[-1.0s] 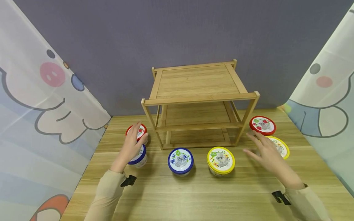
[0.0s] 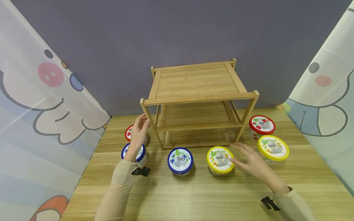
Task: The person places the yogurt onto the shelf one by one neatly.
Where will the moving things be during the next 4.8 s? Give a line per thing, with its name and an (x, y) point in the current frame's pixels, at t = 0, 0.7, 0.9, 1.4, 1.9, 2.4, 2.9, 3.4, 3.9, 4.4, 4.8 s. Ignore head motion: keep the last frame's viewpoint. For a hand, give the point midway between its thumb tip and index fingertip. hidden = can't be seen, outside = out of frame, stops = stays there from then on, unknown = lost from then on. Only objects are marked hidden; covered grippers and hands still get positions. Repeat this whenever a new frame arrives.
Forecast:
yogurt tub with yellow lid: (220, 161) (220, 161) (220, 161) (220, 161) (220, 161) (220, 161) (220, 161) (220, 160) (219, 154) (216, 149) (213, 144)
right hand: (234, 155) (227, 165) (226, 167) (225, 167) (225, 166) (225, 164) (223, 165) (223, 164) (222, 157) (219, 150) (217, 145)

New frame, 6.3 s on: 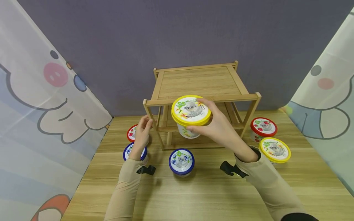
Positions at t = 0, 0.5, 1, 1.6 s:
yogurt tub with yellow lid: (191, 117) (179, 100) (171, 89) (165, 79)
right hand: (193, 113) (180, 94) (170, 79) (164, 67)

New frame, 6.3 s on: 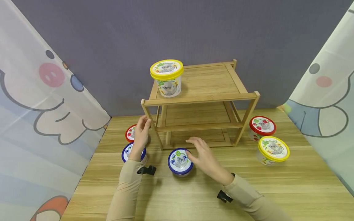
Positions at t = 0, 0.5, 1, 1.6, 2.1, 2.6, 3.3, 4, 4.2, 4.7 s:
right hand: (186, 149) (183, 159) (180, 166) (182, 167) (183, 164) (184, 163) (183, 161) (182, 162) stops

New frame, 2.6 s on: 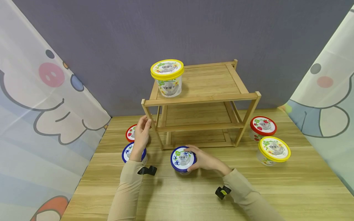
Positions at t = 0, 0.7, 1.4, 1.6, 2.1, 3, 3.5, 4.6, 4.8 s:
yogurt tub with blue lid: (183, 161) (183, 161) (182, 160) (182, 160) (182, 160) (182, 158) (186, 154) (201, 142) (205, 138)
right hand: (185, 163) (184, 161) (183, 162) (183, 162) (181, 164) (181, 163) (186, 157) (202, 143) (206, 139)

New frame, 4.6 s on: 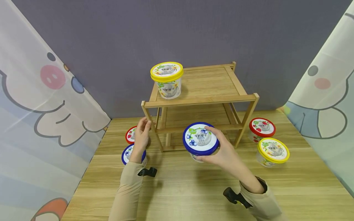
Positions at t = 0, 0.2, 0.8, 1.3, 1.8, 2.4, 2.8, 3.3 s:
yogurt tub with blue lid: (200, 142) (204, 139) (213, 125) (216, 111) (219, 94) (221, 79) (223, 75) (224, 74)
right hand: (201, 144) (205, 140) (215, 124) (219, 107) (224, 86) (225, 68) (227, 62) (227, 62)

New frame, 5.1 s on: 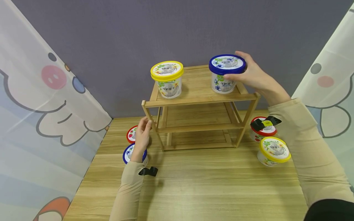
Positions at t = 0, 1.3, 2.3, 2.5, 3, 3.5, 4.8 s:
right hand: (233, 60) (253, 80) (257, 118) (261, 124) (271, 134) (274, 141) (277, 149)

